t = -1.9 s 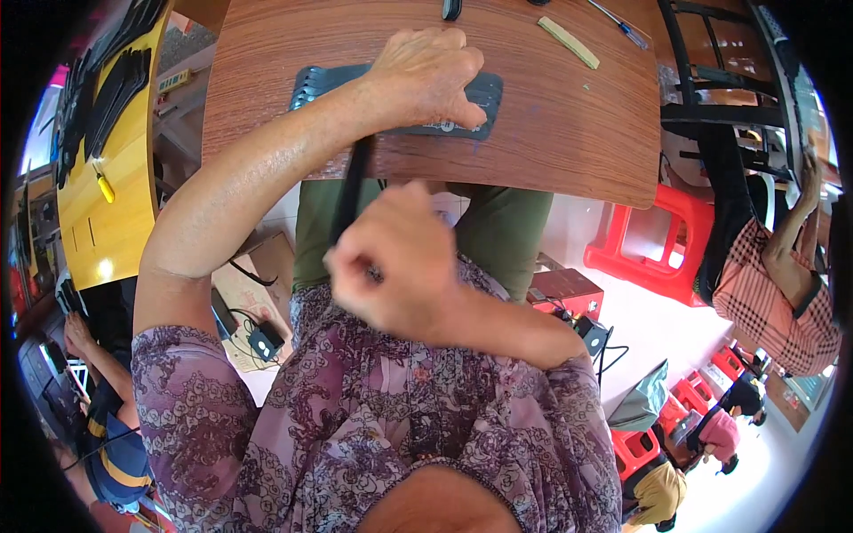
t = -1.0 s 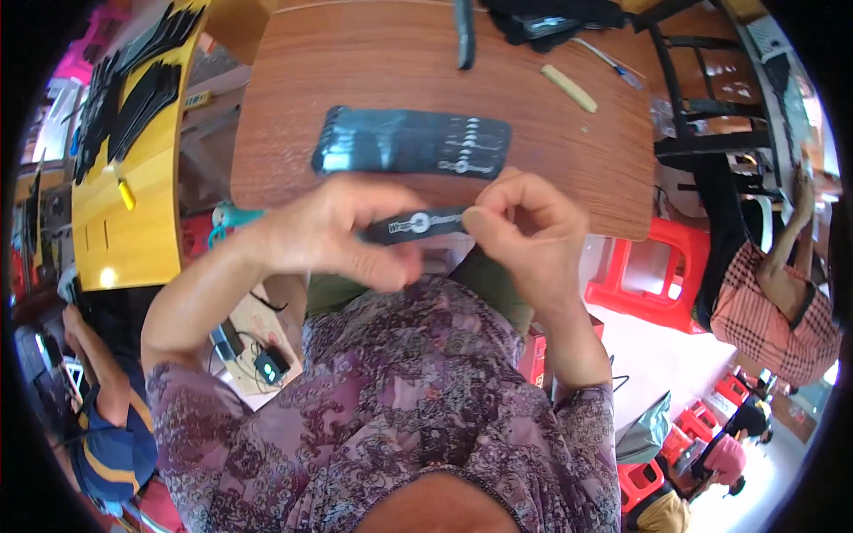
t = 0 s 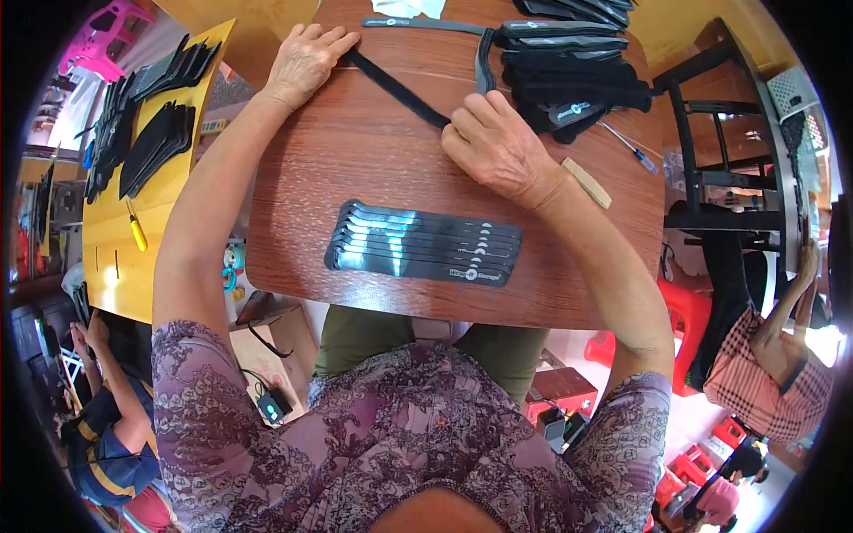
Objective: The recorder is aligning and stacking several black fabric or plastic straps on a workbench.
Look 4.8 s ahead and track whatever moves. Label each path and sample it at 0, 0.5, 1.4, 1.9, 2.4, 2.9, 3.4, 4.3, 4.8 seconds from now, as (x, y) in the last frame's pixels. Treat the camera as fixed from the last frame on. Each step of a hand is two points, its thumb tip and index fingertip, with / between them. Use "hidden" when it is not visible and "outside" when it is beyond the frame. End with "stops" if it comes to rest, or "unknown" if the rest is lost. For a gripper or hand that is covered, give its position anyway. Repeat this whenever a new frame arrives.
black hook-and-loop strap: (397, 88) (429, 113) stops
left hand: (331, 46)/(352, 29) (399, 164)/(412, 142) (491, 246)/(490, 212) stops
right hand: (461, 147)/(460, 138) (539, 243)/(541, 235) (496, 273)/(503, 284) (494, 271)/(500, 280) (495, 273)/(508, 280) (499, 274)/(507, 281) (496, 271)/(503, 279) (502, 276)/(511, 275) (501, 271)/(511, 273)

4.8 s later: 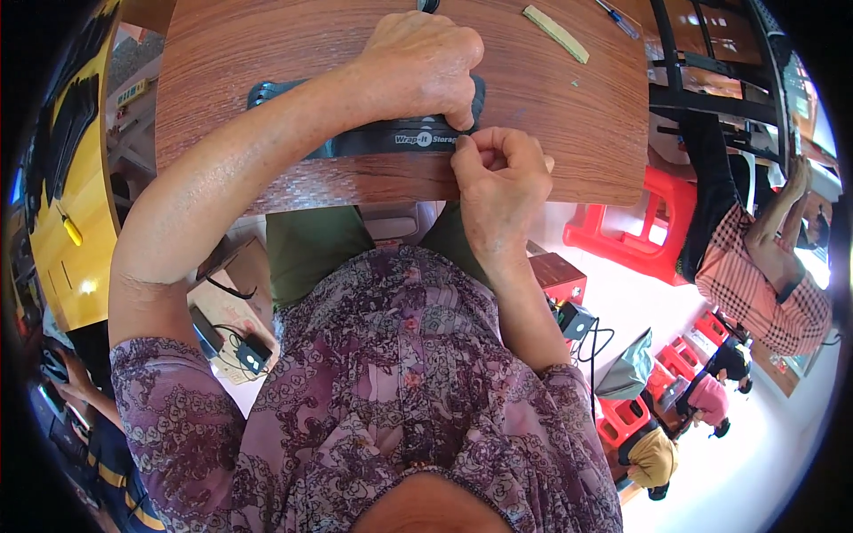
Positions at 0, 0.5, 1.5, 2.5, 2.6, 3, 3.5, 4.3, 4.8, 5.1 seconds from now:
black hook-and-loop strap: (365, 144) (365, 144) (368, 144) (351, 146) (290, 210) (238, 312) (274, 142) (276, 0) stops
left hand: (448, 115)/(438, 78) (449, 118)/(437, 78) (449, 115)/(436, 78) (451, 116)/(442, 78) (454, 115)/(441, 79) (479, 118)/(454, 106) (169, 59)/(270, 104) outside (237, 19)/(237, 6) (432, 98)/(436, 76)
right hand: (464, 143)/(476, 144) (467, 151)/(481, 154) (422, 168)/(432, 169) (382, 200)/(391, 193) (295, 309)/(300, 307) (326, 323)/(330, 317) (479, 125)/(474, 108) (364, 44)/(357, 32) (503, 112)/(506, 104) (470, 149)/(483, 151)

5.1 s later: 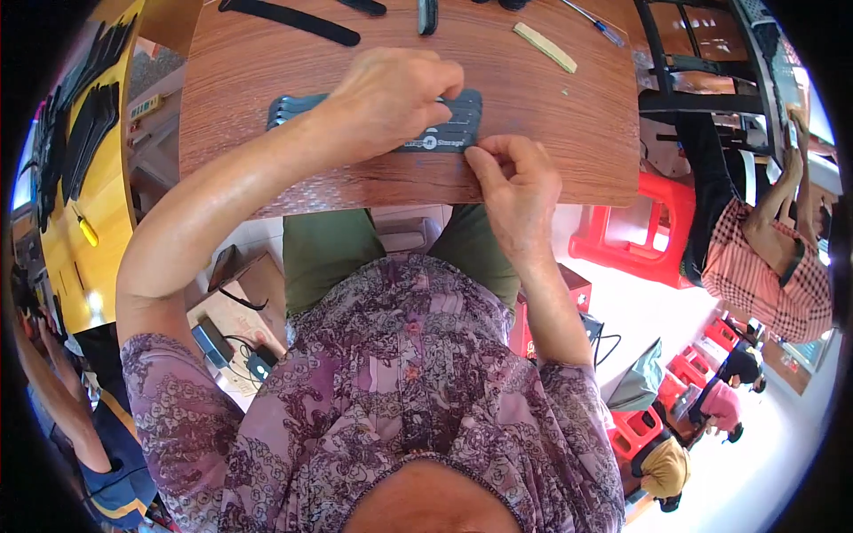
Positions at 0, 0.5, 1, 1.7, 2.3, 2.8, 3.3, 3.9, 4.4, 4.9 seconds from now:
black hook-and-loop strap: (400, 144) (400, 144) (400, 144) (400, 144) (400, 144) (383, 143) (382, 143) (383, 146) (294, 213) (319, 206)
left hand: (438, 107)/(441, 88) (461, 117)/(450, 89) (460, 119)/(453, 89) (465, 119)/(455, 87) (464, 121)/(455, 87) (460, 117)/(456, 91) (458, 122)/(452, 88) (464, 119)/(457, 88) (461, 115)/(453, 87) (354, 126)/(367, 70)
right hand: (474, 154)/(485, 154) (464, 150)/(478, 161) (467, 152)/(482, 150) (443, 161)/(449, 158) (473, 145)/(487, 149) (471, 141)/(477, 145) (465, 148)/(475, 150) (466, 140)/(474, 144) (286, 317)/(308, 311) (290, 303)/(306, 295)

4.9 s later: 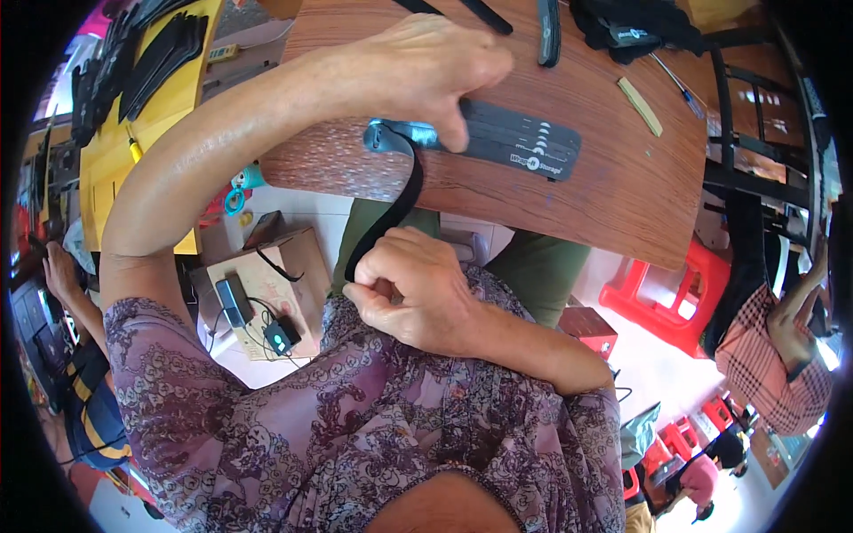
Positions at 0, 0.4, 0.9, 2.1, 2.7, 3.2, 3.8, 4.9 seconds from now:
black hook-and-loop strap: (403, 203) (235, 322) (455, 263) (630, 137) stops
left hand: (454, 134)/(481, 84) (442, 134)/(460, 95) (429, 263)/(433, 248) (605, 54)/(622, 52) (548, 135)/(544, 116) (551, 147)/(549, 118) stops
right hand: (352, 290)/(374, 287) (304, 382)/(318, 381) (525, 307)/(547, 313) (663, 165)/(666, 163) (557, 173)/(570, 180) (559, 172)/(567, 178) (557, 171)/(567, 177) (541, 170)/(560, 180)

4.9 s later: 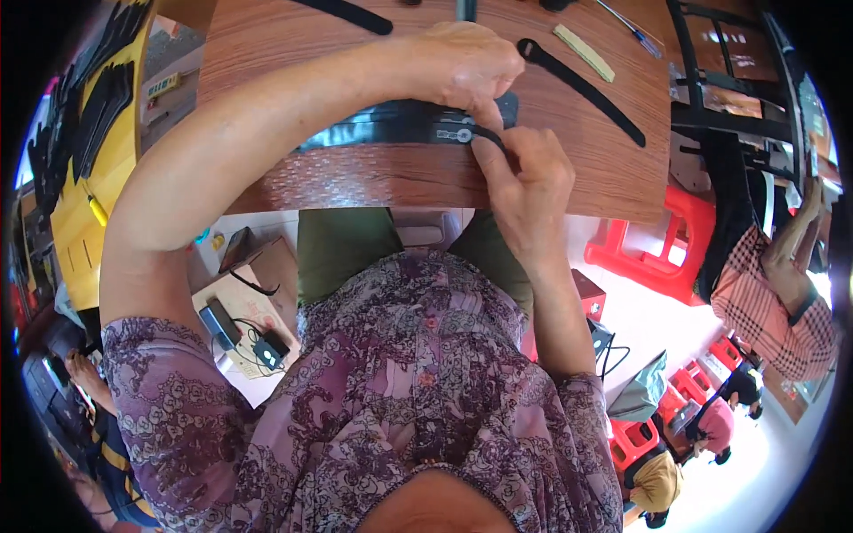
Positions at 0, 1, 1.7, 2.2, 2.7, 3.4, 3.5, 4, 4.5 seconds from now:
black hook-and-loop strap: (400, 136) (466, 226) (577, 130) (576, 118) stops
left hand: (490, 120)/(476, 83) (453, 223)/(434, 236) (516, 75)/(515, 70) (502, 43)/(512, 28) (323, 64)/(330, 43) (481, 110)/(468, 88) (480, 111)/(468, 88) (492, 112)/(476, 85) (488, 112)/(484, 95)
right hand: (476, 146)/(499, 153) (555, 235)/(569, 211) (637, 188)/(640, 163) (650, 194)/(649, 162) (654, 197)/(664, 184) (493, 143)/(511, 145) (494, 140)/(511, 143) (499, 132)/(508, 138) (501, 131)/(518, 133)

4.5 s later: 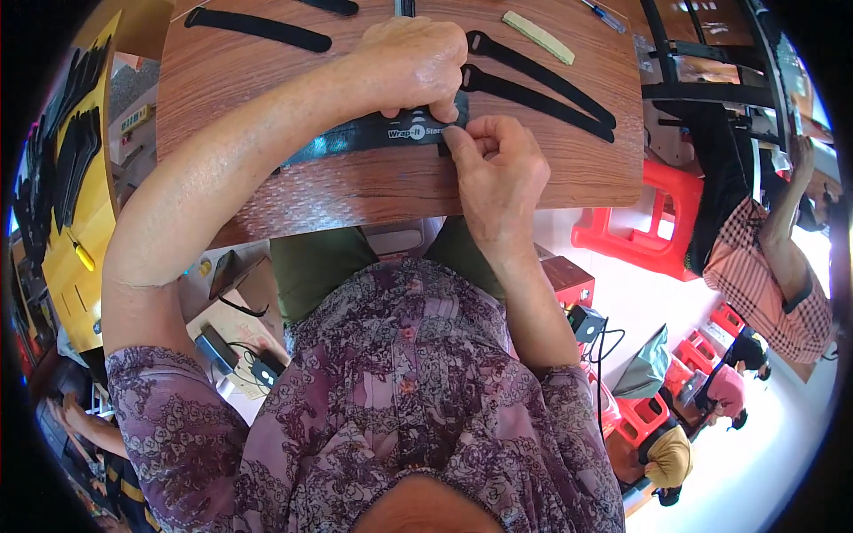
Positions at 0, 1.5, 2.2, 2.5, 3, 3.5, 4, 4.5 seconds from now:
black hook-and-loop strap: (361, 140) (359, 142) (254, 256) (229, 339) (443, 210) (561, 43) (548, 35) (561, 40)
left hand: (442, 112)/(436, 95) (444, 118)/(427, 90) (434, 132)/(426, 95) (442, 115)/(426, 90) (424, 218)/(420, 211) (486, 2)/(492, 2) outside (228, 38)/(243, 27)
right hand: (458, 130)/(477, 130) (400, 162)/(443, 153) (274, 372)/(285, 370) (298, 405)/(310, 398) (536, 224)/(547, 201) (637, 82)/(630, 69) (618, 70)/(624, 58) (601, 112)/(605, 99)

